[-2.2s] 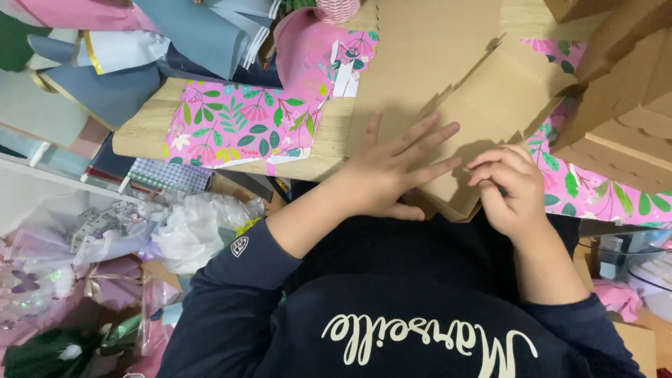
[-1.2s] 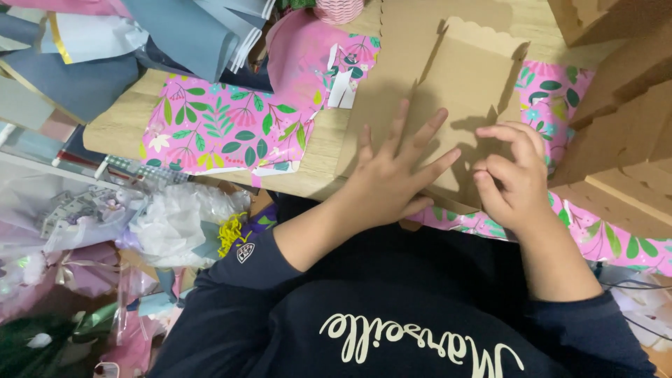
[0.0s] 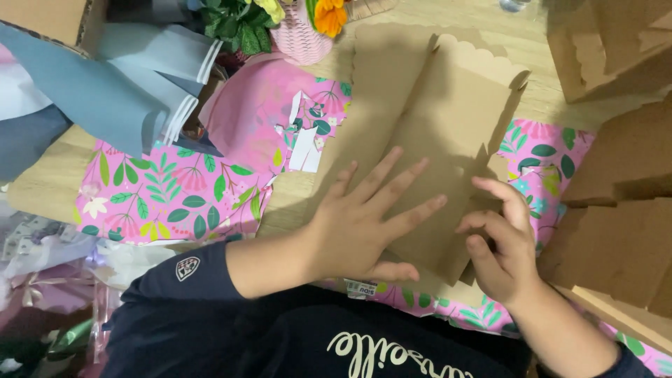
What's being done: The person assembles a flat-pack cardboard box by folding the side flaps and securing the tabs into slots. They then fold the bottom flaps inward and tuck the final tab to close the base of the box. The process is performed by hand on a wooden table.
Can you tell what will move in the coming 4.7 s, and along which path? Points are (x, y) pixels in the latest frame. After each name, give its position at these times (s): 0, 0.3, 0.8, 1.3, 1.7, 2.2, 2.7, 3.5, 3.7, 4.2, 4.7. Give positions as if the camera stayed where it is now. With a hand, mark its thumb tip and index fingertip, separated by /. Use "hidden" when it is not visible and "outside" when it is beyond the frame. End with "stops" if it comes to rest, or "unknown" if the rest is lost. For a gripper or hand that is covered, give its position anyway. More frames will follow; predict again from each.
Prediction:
brown scalloped flat-pack cardboard box: (446, 158) (445, 155) (447, 153) (462, 145) (465, 141) (462, 139) (461, 138) (465, 142) (465, 143) (472, 155) (480, 126)
left hand: (425, 278)/(444, 201) (420, 271)/(437, 192) (422, 264)/(432, 196) (403, 224)/(403, 175) (406, 221)/(415, 191) (406, 226)/(430, 200) (401, 232)/(431, 198) (396, 227)/(386, 208) (407, 250)/(401, 222) (418, 202)/(411, 202) (438, 164)/(427, 155)
right hand: (475, 238)/(460, 233) (468, 235)/(456, 234) (468, 227)/(470, 240) (477, 215)/(476, 213) (448, 233)/(446, 219) (449, 236)/(448, 221) (447, 236)/(450, 227) (444, 257)/(451, 233) (437, 245)/(459, 217) (430, 209)/(462, 196) (440, 160)/(479, 143)

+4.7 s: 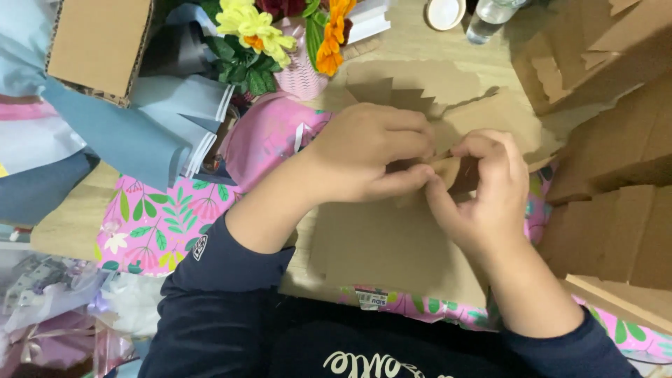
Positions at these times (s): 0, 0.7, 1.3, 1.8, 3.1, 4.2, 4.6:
brown scalloped flat-pack cardboard box: (462, 136) (464, 144) (458, 148) (453, 154) (444, 152) stops
left hand: (431, 168)/(421, 163) (415, 178)/(435, 168) (400, 174)/(440, 184) (398, 169)/(423, 173) (396, 128)/(427, 179) (401, 147)/(423, 182) (397, 137)/(424, 177)
right hand: (433, 169)/(463, 151) (439, 193)/(457, 212) (429, 197)/(452, 216) (427, 195)/(448, 211) (429, 197)/(455, 206) (426, 196)/(448, 209) (427, 196)/(444, 196)

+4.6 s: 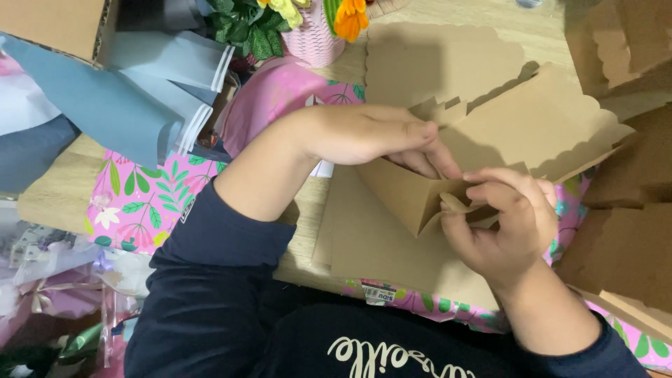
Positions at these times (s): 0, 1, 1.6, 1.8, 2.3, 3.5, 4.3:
brown scalloped flat-pack cardboard box: (485, 147) (485, 147) (487, 147) (486, 147) (489, 146) (508, 129) (499, 135)
left hand: (434, 130)/(457, 175) (435, 133)/(457, 176) (435, 132)/(457, 177) (434, 133)/(457, 177) (441, 167)/(460, 182) (442, 187)/(438, 183) (438, 190)/(426, 179)
right hand: (454, 194)/(476, 197) (458, 189)/(458, 193) (459, 189)/(458, 194) (458, 190)/(456, 195) (462, 188)/(460, 198) (470, 198)/(468, 208) (466, 223)/(475, 205)

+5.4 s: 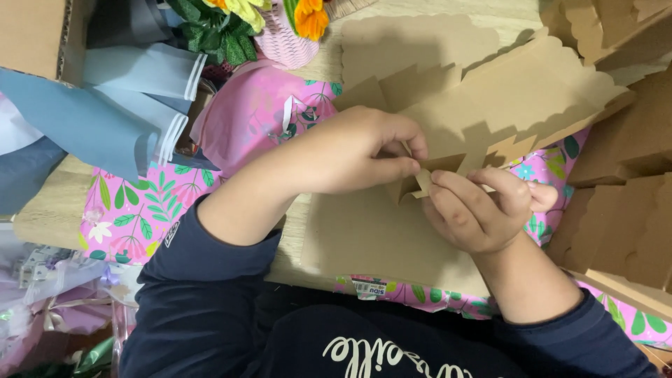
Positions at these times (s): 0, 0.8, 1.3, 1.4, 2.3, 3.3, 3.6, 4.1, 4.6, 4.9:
brown scalloped flat-pack cardboard box: (478, 118) (457, 99) (444, 104) (443, 104) (447, 100) (442, 95) (442, 96) stops
left hand: (412, 169)/(416, 167) (410, 170)/(415, 162) (387, 185)/(388, 171) (381, 188)/(384, 173) (377, 167)/(375, 159) (376, 165)/(372, 162) (377, 166)/(373, 163) (376, 168)/(372, 164) (376, 169)/(371, 164) (389, 185)/(381, 148)
right hand: (445, 186)/(440, 192) (446, 163)/(432, 174) (395, 180)/(406, 181) (393, 181)/(404, 182) (390, 160)/(395, 153) (393, 162)/(398, 162) (394, 162)/(398, 163) (393, 164)/(399, 164) (396, 165)/(399, 165) (404, 171)/(410, 174)

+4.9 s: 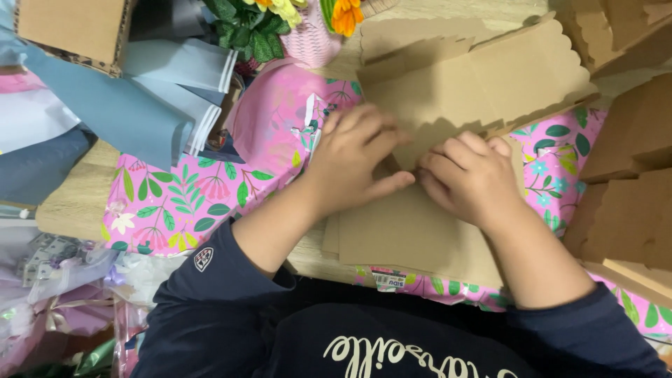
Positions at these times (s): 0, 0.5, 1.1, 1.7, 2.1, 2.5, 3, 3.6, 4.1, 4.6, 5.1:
brown scalloped flat-pack cardboard box: (467, 92) (468, 110) (458, 117) (460, 117) (463, 112) (451, 101) (445, 101) (443, 101) (446, 101) (445, 101) (444, 106)
left hand: (411, 175)/(403, 139) (386, 142)/(394, 134) (412, 183)/(399, 189) (395, 183)/(377, 196) (400, 176)/(389, 185) (401, 171)/(396, 180) (406, 182)/(412, 184) (408, 181)/(410, 183) (408, 180)/(408, 181) (407, 185)/(404, 186) (411, 184)/(399, 190)
right hand: (425, 163)/(430, 165) (449, 169)/(465, 176) (416, 212)/(434, 218) (424, 207)/(435, 220) (454, 184)/(462, 216) (444, 177)/(445, 197) (441, 170)/(437, 193) (440, 169)/(441, 191) (451, 168)/(449, 192) (439, 189)/(425, 178) (436, 198)/(428, 189)

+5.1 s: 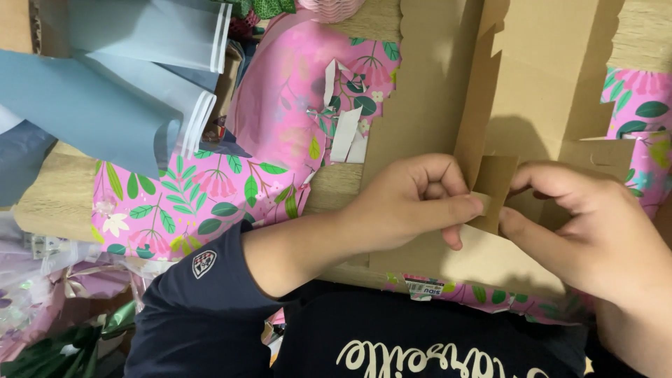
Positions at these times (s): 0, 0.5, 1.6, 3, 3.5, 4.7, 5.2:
brown scalloped flat-pack cardboard box: (533, 97) (530, 98) (539, 103) (510, 83) (519, 81) (497, 108) (491, 112)
left hand: (479, 206)/(460, 209) (484, 210)/(447, 191) (483, 226)/(473, 236) (471, 205)/(468, 217) (474, 200)/(469, 214) (441, 138)/(435, 136) (427, 136)/(406, 97)
right hand: (502, 215)/(491, 203) (486, 209)/(491, 222) (488, 219)/(496, 220) (560, 177)/(563, 129) (562, 182)/(568, 127) (544, 197)/(555, 142) (560, 211)/(629, 140)

